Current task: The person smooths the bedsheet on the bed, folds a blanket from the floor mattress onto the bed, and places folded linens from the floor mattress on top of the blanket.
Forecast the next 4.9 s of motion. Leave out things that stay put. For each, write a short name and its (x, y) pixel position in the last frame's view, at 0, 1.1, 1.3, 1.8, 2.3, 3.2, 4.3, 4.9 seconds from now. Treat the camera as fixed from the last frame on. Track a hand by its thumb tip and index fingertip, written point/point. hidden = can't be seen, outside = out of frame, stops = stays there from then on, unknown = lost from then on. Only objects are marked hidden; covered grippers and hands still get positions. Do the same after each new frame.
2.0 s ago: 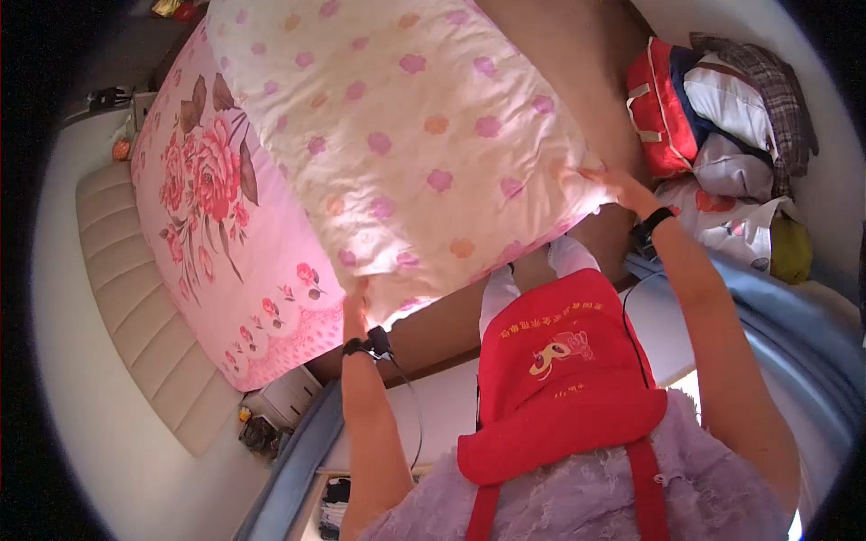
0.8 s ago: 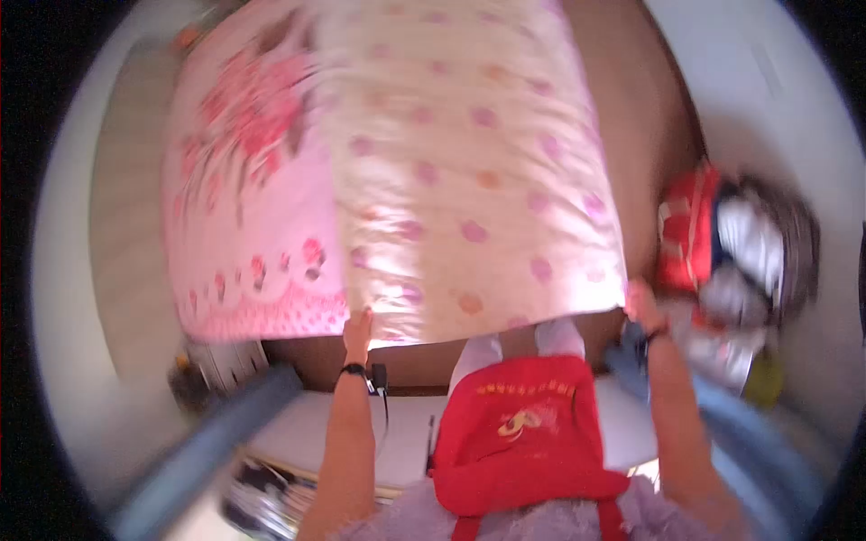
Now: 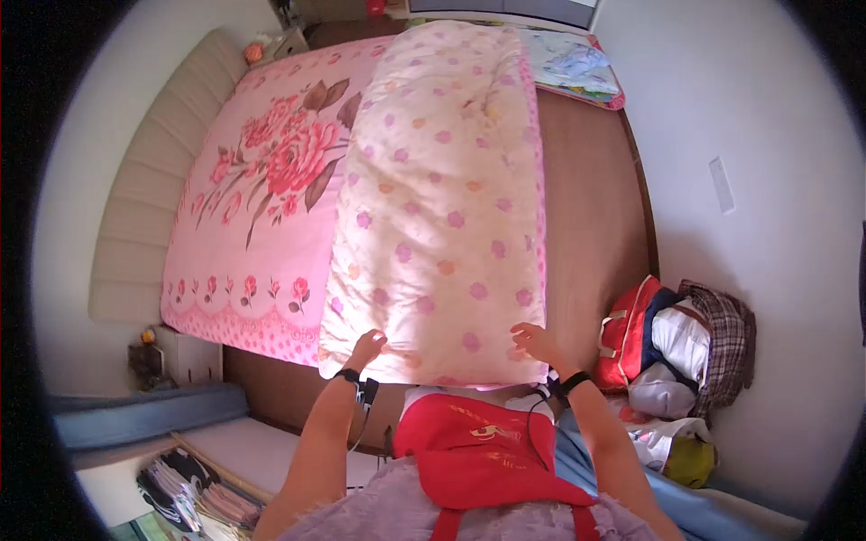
cream quilt with pink and orange dots: (440, 203) (478, 146) (461, 129) (464, 95) (480, 74) (467, 28) (444, 33) (448, 25)
left hand: (386, 341)/(383, 338) (524, 167)/(513, 164) (495, 141)/(478, 132) (477, 101)/(473, 103) (547, 108)/(535, 110) (485, 29)/(483, 33) (446, 26)/(430, 39) (441, 4)/(435, 10)
right hand: (517, 339)/(515, 334) (675, 282)/(672, 283) (678, 252)/(675, 255) (669, 161)/(667, 165) (633, 80)/(631, 80) (537, 18)/(537, 20) (465, 9)/(465, 11) (440, 8)/(437, 13)

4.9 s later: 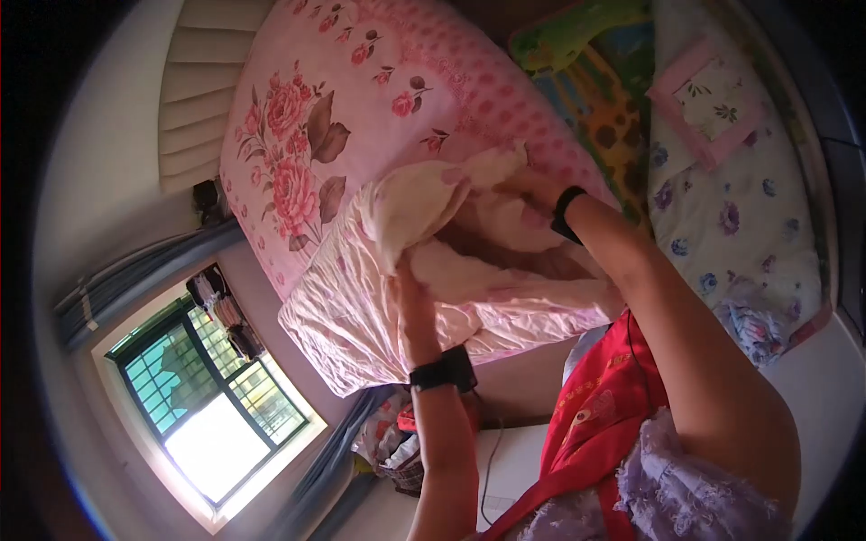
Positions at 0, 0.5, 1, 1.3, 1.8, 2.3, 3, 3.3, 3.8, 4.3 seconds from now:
cream quilt with pink and orange dots: (426, 270) (447, 260) (444, 263) (417, 277) (437, 288) (458, 265) (429, 264) (431, 262) (418, 271) (388, 270)
left hand: (411, 260)/(403, 248) (426, 218)/(442, 211) (528, 310)/(510, 304) (511, 303)/(530, 302) (444, 356)/(447, 355) (545, 306)/(530, 300) (584, 289)/(576, 279) (560, 288)/(551, 281) (543, 282)/(512, 275) (459, 242)/(421, 237)
right hand: (498, 181)/(490, 178) (522, 107)/(524, 103) (569, 242)/(580, 224) (547, 264)/(564, 240) (556, 333)/(546, 315) (620, 287)/(623, 275) (492, 150)/(504, 156) (489, 168)/(509, 138) (470, 187)/(474, 181) (376, 120)/(381, 103)

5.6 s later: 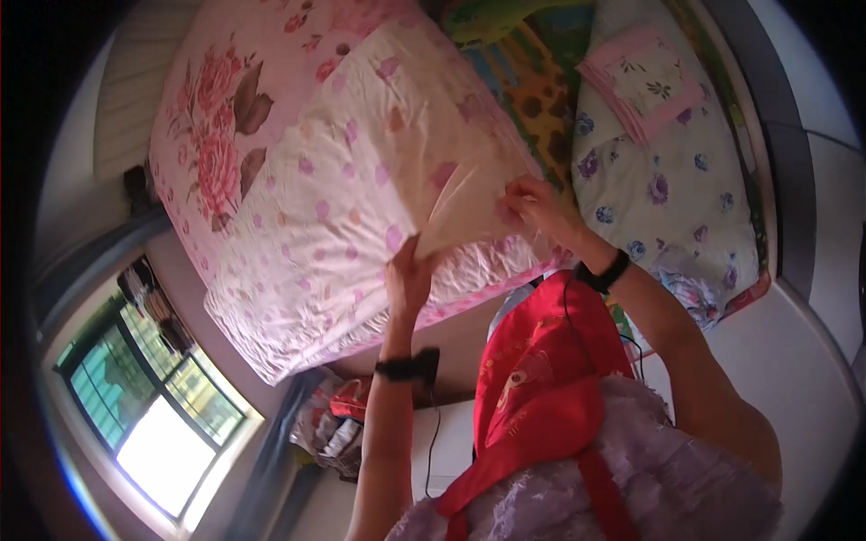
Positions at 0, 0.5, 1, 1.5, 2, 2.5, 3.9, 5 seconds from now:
cream quilt with pink and orange dots: (372, 210) (385, 211) (364, 220) (351, 253) (346, 271) (311, 290) (272, 333) (256, 333)
left hand: (434, 255)/(429, 237) (519, 287)/(512, 259) (516, 281)/(508, 256) (438, 289)/(444, 289) (368, 325)/(376, 318) (311, 349)/(318, 347) (279, 368)/(283, 361) (260, 380)/(264, 373)
right hand: (509, 199)/(511, 205) (545, 237)/(554, 223) (530, 240)/(546, 211) (535, 239)/(540, 230) (544, 235)/(553, 222) (387, 349)/(364, 335) (370, 353)/(372, 347) (314, 402)/(317, 401)

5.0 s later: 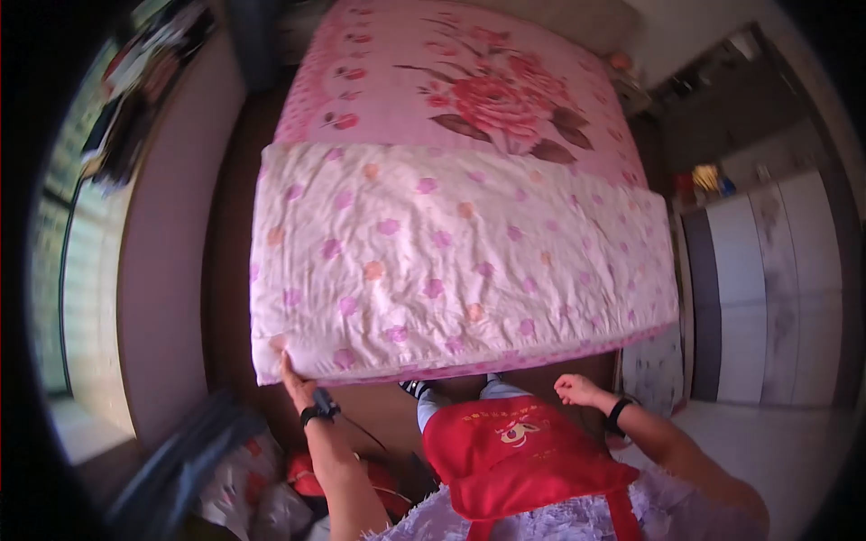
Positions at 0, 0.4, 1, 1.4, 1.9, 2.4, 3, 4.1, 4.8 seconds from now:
cream quilt with pink and orange dots: (453, 257) (459, 268) (508, 258) (540, 264) (519, 257) (554, 264) (550, 273) (478, 259) (442, 272)
left hand: (284, 353)/(292, 346) (271, 367)/(277, 359) (466, 344)/(458, 346) (581, 328)/(571, 334) (601, 322)/(594, 326) (630, 317)/(626, 316) (636, 336)/(629, 338) (510, 336)/(510, 333) (395, 358)/(394, 355)
right hand: (558, 390)/(557, 391) (566, 398)/(564, 399) (632, 391)/(628, 392) (671, 362)/(668, 365) (672, 318)/(662, 323) (681, 307)/(674, 308) (677, 324)/(671, 326) (641, 337)/(639, 337) (605, 348)/(604, 347)

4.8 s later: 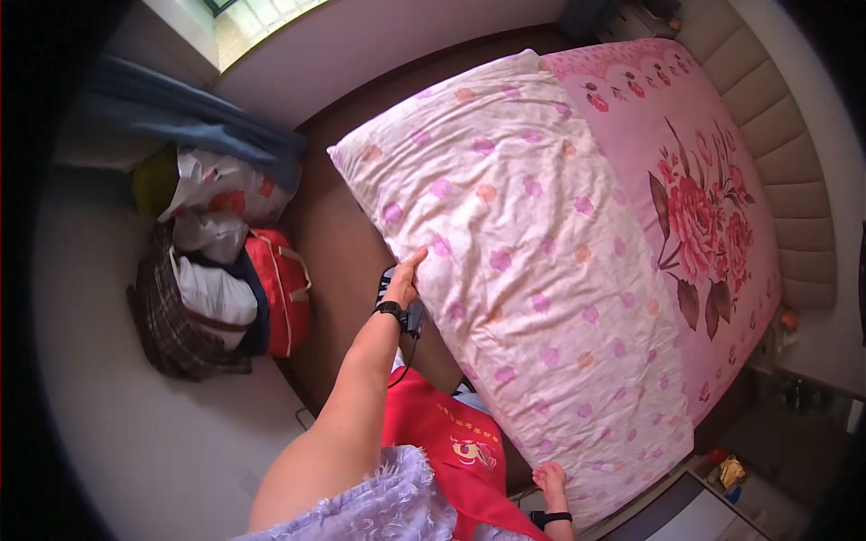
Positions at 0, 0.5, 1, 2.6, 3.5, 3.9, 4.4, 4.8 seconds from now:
cream quilt with pink and orange dots: (528, 270) (516, 244) (538, 273) (593, 393) stops
left hand: (429, 256)/(431, 255) (366, 157)/(375, 160) (355, 153)/(362, 164) (551, 440)/(548, 437) (620, 503)/(618, 498) (623, 475)/(631, 463) (619, 475)/(627, 464) (621, 481)/(630, 470)
right hand: (543, 463)/(543, 462) (470, 373)/(470, 373) (458, 398)/(456, 398) (395, 524)/(395, 525) outside (595, 515)/(593, 516) (615, 493)/(600, 500) (615, 489)/(599, 496)

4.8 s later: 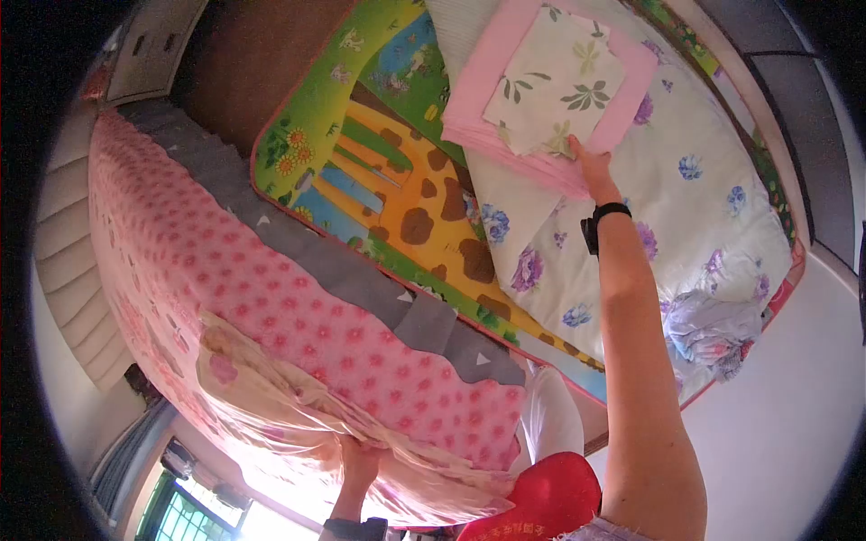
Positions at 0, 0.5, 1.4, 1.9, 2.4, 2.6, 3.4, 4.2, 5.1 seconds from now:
stack of folded pink and leaf-print linens: (552, 89) (552, 80) outside outside (305, 526) (305, 526) (301, 502) (261, 539) (304, 502)
left hand: (386, 444)/(359, 418) (387, 440)/(365, 419) outside outside outside outside (315, 528)/(324, 516) outside outside
right hand: (569, 140)/(610, 154) (592, 134)/(578, 136) outside unknown

